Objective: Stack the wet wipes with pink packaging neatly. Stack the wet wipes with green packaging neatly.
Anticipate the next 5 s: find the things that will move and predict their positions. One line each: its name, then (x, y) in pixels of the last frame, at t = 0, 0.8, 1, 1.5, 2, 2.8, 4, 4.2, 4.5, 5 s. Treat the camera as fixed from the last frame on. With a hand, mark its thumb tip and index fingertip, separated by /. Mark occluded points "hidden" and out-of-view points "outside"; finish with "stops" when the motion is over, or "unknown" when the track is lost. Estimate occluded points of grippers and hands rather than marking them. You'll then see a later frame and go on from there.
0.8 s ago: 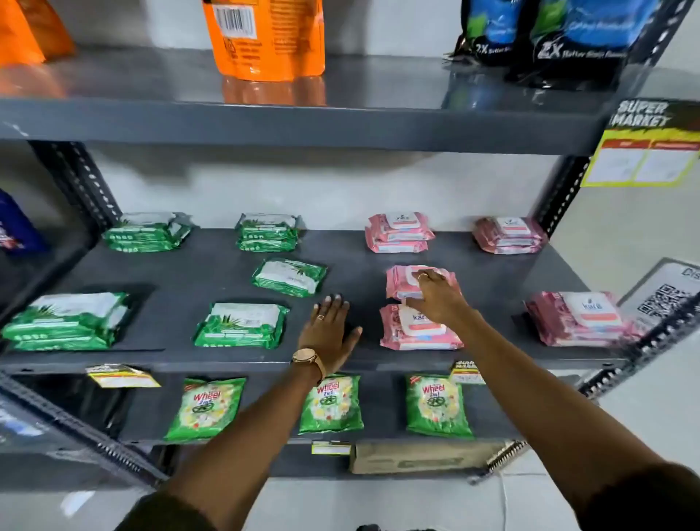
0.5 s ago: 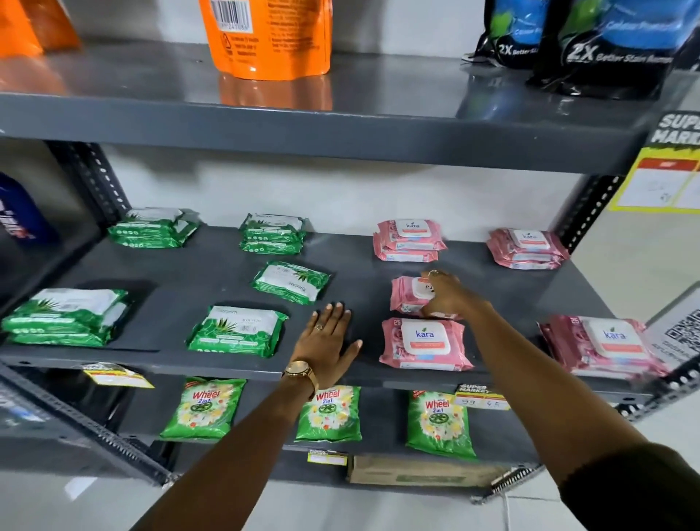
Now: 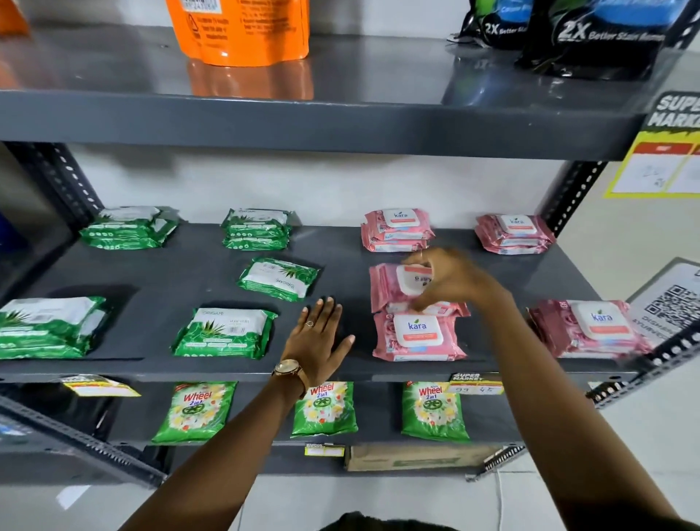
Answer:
pink wet wipes pack: (413, 288) (420, 317) (415, 318) stops
green wet wipes pack: (280, 278) (280, 278) (280, 278) (280, 278) (280, 278) (269, 277) (215, 319) (215, 322) (217, 328) (206, 324)
left hand: (349, 335)/(336, 301) (349, 334)/(336, 302) (349, 334)/(336, 301) (349, 335)/(336, 302) (349, 334)/(335, 302) (168, 324)/(168, 299) stops
right hand: (412, 313)/(405, 275) (423, 304)/(433, 278) (441, 309)/(390, 293) (414, 339)/(413, 292) (412, 342)/(404, 289) (260, 301)/(287, 262) (187, 304)/(237, 283) (240, 295)/(197, 286) (237, 333)/(206, 296) (189, 344)/(229, 310)

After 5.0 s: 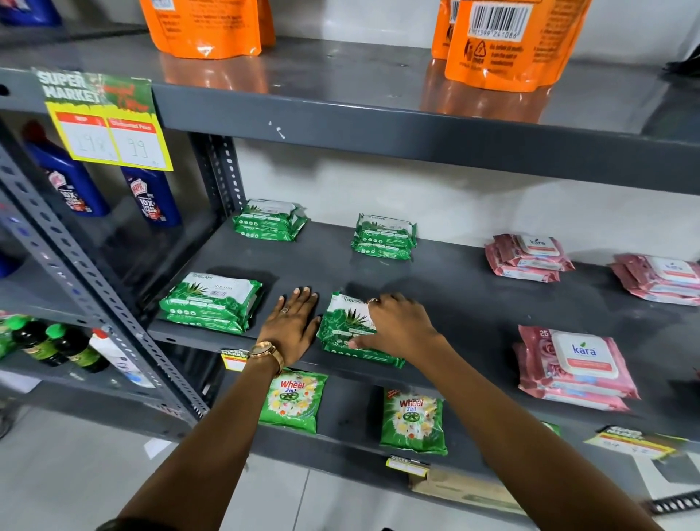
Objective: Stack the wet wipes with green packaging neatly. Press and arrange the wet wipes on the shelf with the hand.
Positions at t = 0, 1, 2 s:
left hand: (315, 317)/(313, 291) (313, 296)/(312, 289) (398, 329)/(392, 297)
right hand: (349, 341)/(380, 314) (354, 335)/(373, 287) (548, 353)/(567, 323)

